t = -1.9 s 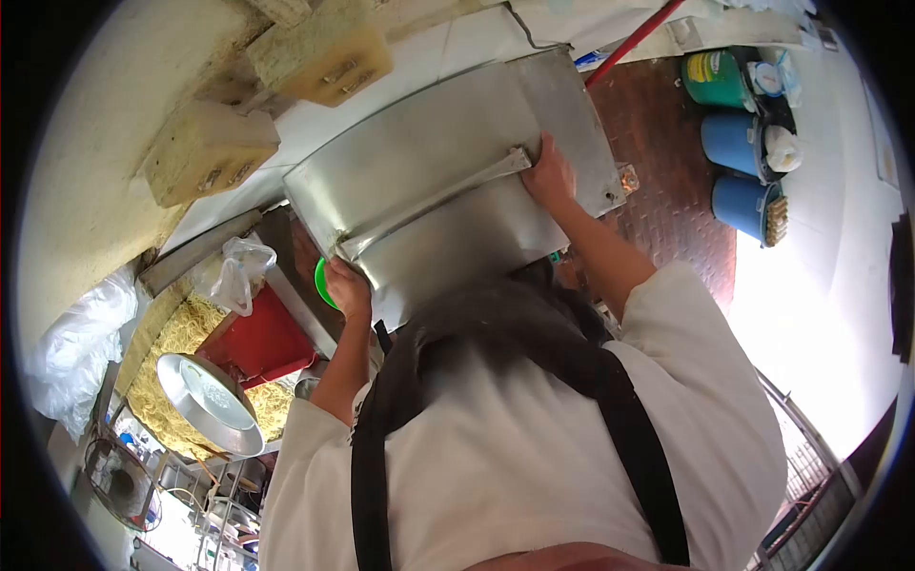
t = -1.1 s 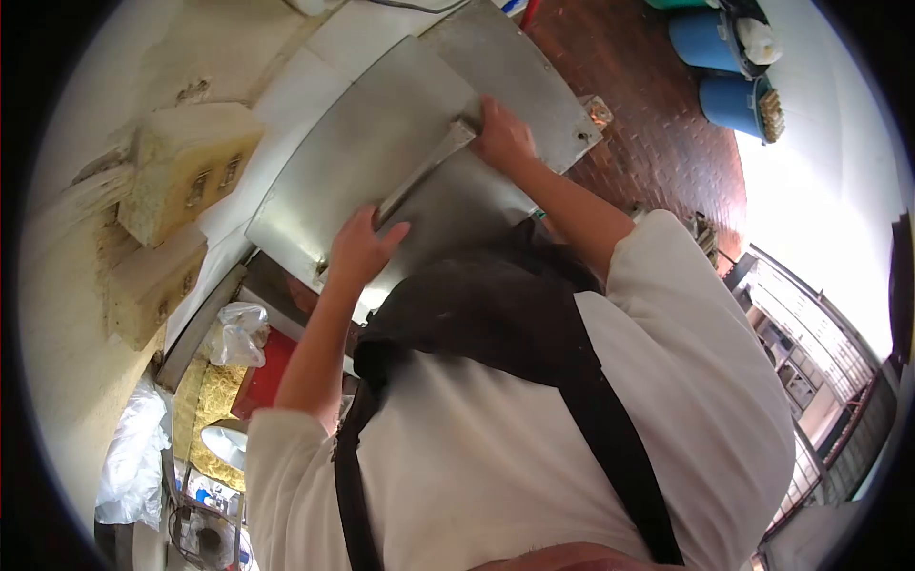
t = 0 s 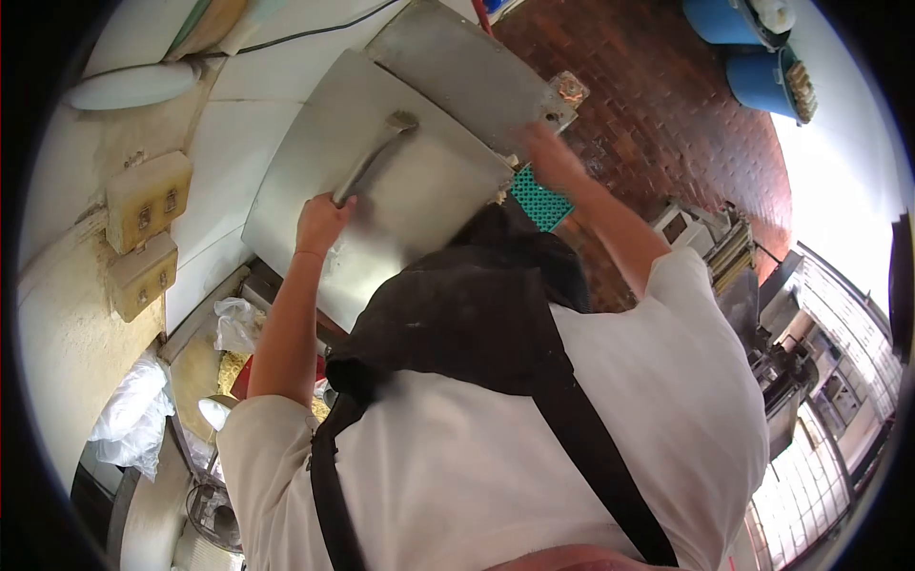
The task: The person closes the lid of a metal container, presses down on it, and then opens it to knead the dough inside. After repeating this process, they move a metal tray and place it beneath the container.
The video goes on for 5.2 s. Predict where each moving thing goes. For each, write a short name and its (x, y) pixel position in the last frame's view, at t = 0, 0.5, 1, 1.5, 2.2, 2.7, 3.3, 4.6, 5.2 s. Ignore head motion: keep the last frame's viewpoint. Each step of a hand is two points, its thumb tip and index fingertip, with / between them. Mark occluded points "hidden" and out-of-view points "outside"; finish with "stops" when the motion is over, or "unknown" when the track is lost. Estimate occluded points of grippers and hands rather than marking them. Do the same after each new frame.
steel lid with handle: (372, 178) (379, 181) (376, 193) (360, 222) (351, 264) (344, 302) (362, 396) (433, 444) (430, 443)
crumbly pale dough: hidden hidden hidden (453, 148) (453, 148) (345, 178) (347, 230) (339, 271) (344, 287)
left hand: (354, 199)/(339, 207) (356, 198)/(340, 208) (358, 200)/(341, 211) (321, 254)/(307, 274) (333, 314)/(326, 337) (362, 359)/(355, 369) (408, 423)/(407, 434) (474, 449)/(475, 463) (472, 449)/(473, 462)
right hand: (538, 149)/(517, 125) (506, 157)/(499, 148) (513, 164)/(512, 150) (474, 201)/(473, 193) (397, 174)/(391, 138) (399, 209)/(372, 187) (387, 259)/(357, 227) (330, 286)/(298, 280) (376, 261)/(351, 254)

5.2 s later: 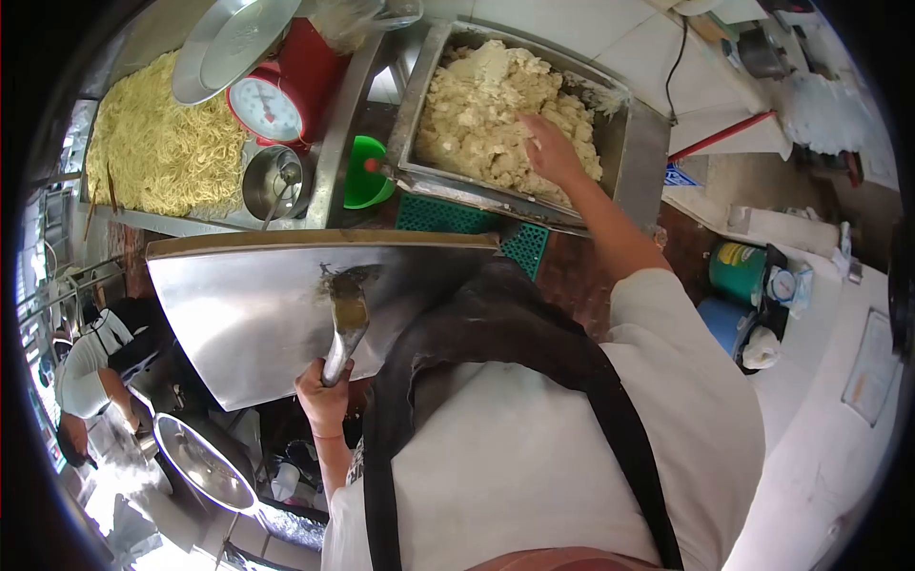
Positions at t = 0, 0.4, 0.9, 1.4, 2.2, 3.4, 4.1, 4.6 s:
steel lid with handle: (315, 307) (324, 284) (368, 256) (606, 268) (768, 392) (776, 376) (767, 347) (773, 356)
crumbly pale dough: (503, 117) (513, 123) (540, 136) hidden hidden hidden hidden hidden
left hand: (348, 363)/(331, 377) (346, 345)/(323, 362) (377, 328)/(349, 339) (591, 333)/(577, 329) (761, 398)/(765, 386) (782, 372)/(782, 368) (774, 342)/(773, 340) (778, 353)/(780, 352)
right hand: (523, 144)/(520, 119) (536, 175)/(544, 179) (593, 175)/(600, 160) (662, 352)/(665, 343) (710, 450)/(710, 448) (715, 459)/(712, 460) (732, 451)/(727, 453) (741, 445)/(737, 447)

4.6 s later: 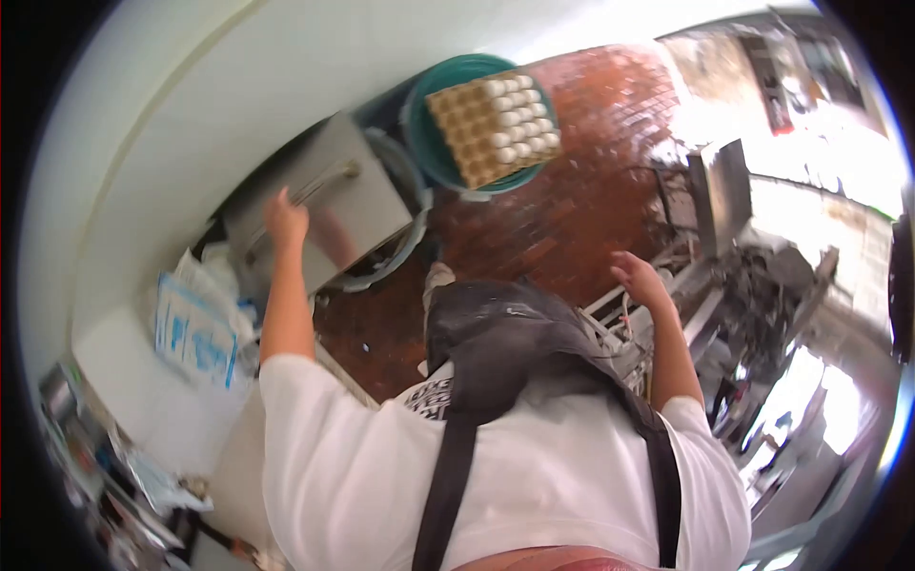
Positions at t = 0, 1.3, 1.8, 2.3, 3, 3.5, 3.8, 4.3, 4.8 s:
deep square metal tray: (725, 193) (725, 193) (723, 196) (757, 209) (768, 223) (700, 347) (652, 427) (601, 506) (603, 510)
left hand: (298, 205)/(286, 188) (733, 225)/(735, 214) (701, 192)/(702, 189) (737, 186)/(735, 184) (783, 182)/(784, 171) (733, 320)/(736, 308) (672, 402)/(679, 387) (606, 502)/(610, 492) (618, 510)/(625, 504)
right hand: (613, 271)/(614, 256) (748, 276)/(745, 272) (726, 266)/(721, 267) (757, 239)/(764, 241) (789, 252)/(783, 259) (710, 384)/(692, 393) (635, 459)/(613, 467) (560, 517)/(547, 521) (577, 517)/(566, 517)

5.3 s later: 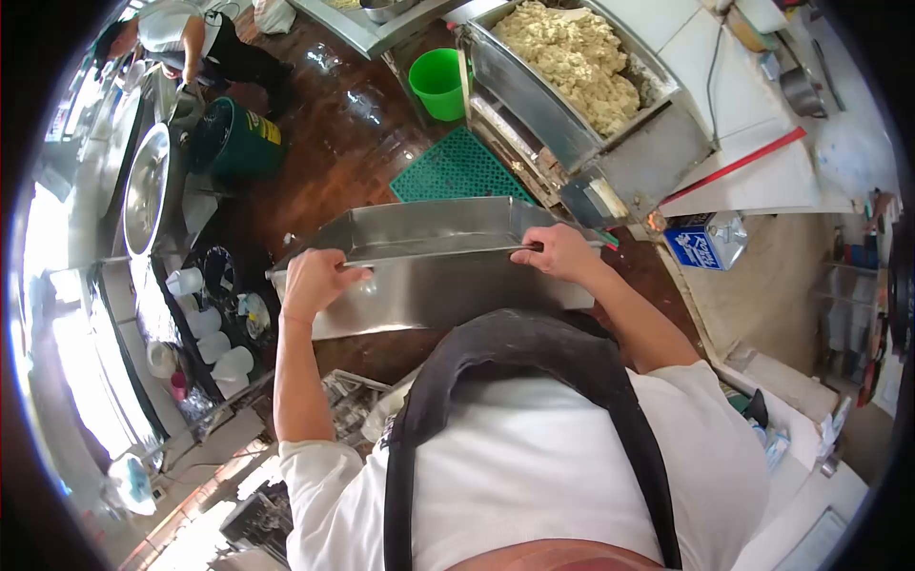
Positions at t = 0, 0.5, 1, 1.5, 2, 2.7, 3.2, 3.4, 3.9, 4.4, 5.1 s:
deep square metal tray: (436, 264) (368, 168) (405, 160) (430, 212) (449, 214) (460, 209) (465, 193) stops
left hand: (369, 276)/(338, 279) (319, 177)/(300, 177) (367, 148)/(363, 141) (352, 222)/(354, 214) (371, 226)/(373, 224) (384, 228)/(383, 225) (456, 188)/(460, 184) (470, 144)/(474, 141) (462, 41)/(456, 33) (451, 26)/(450, 26) (466, 23)/(468, 23)
right hand: (514, 258)/(531, 250) (447, 180)/(471, 185) (434, 209)/(452, 223) (411, 285)/(414, 286) (423, 282)/(424, 284) (446, 266)/(452, 262) (552, 110)/(575, 111) (565, 106)/(589, 110) (571, 101)/(594, 108) (555, 104)/(584, 105) (558, 104)/(586, 109)

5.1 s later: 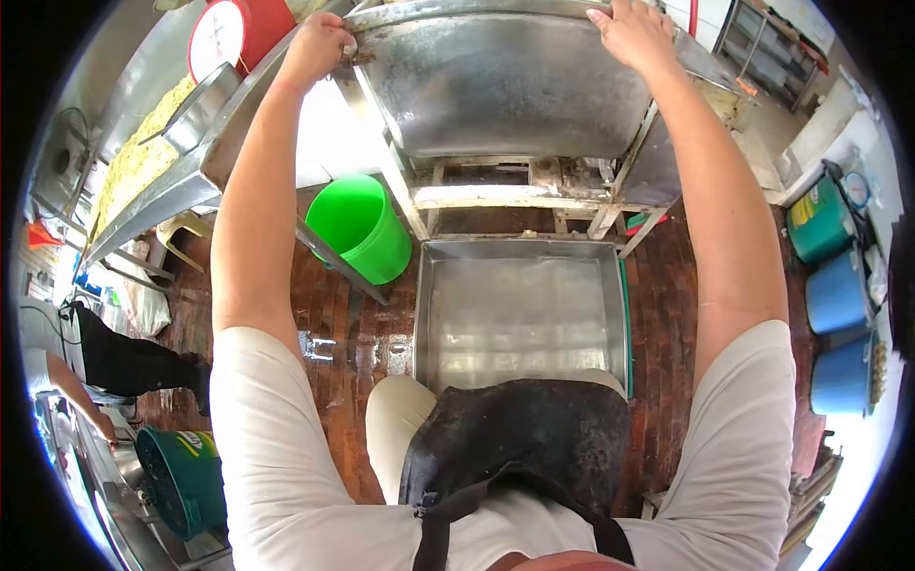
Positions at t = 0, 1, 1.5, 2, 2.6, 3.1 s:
crumbly pale dough: outside outside outside outside (490, 23) (489, 68)
locking pin with red knob: (335, 54) (322, 71) (313, 77) (303, 84) stops
left hand: (339, 32)/(341, 36) (313, 68)/(319, 70) (338, 52)/(311, 51) (431, 28)/(413, 3) (436, 60)/(416, 42) (440, 129)/(427, 114)
right hand: (596, 12)/(623, 0) (597, 10)/outside (599, 13)/outside (599, 21)/(616, 0) (615, 59)/(626, 46) (616, 134)/(623, 116)

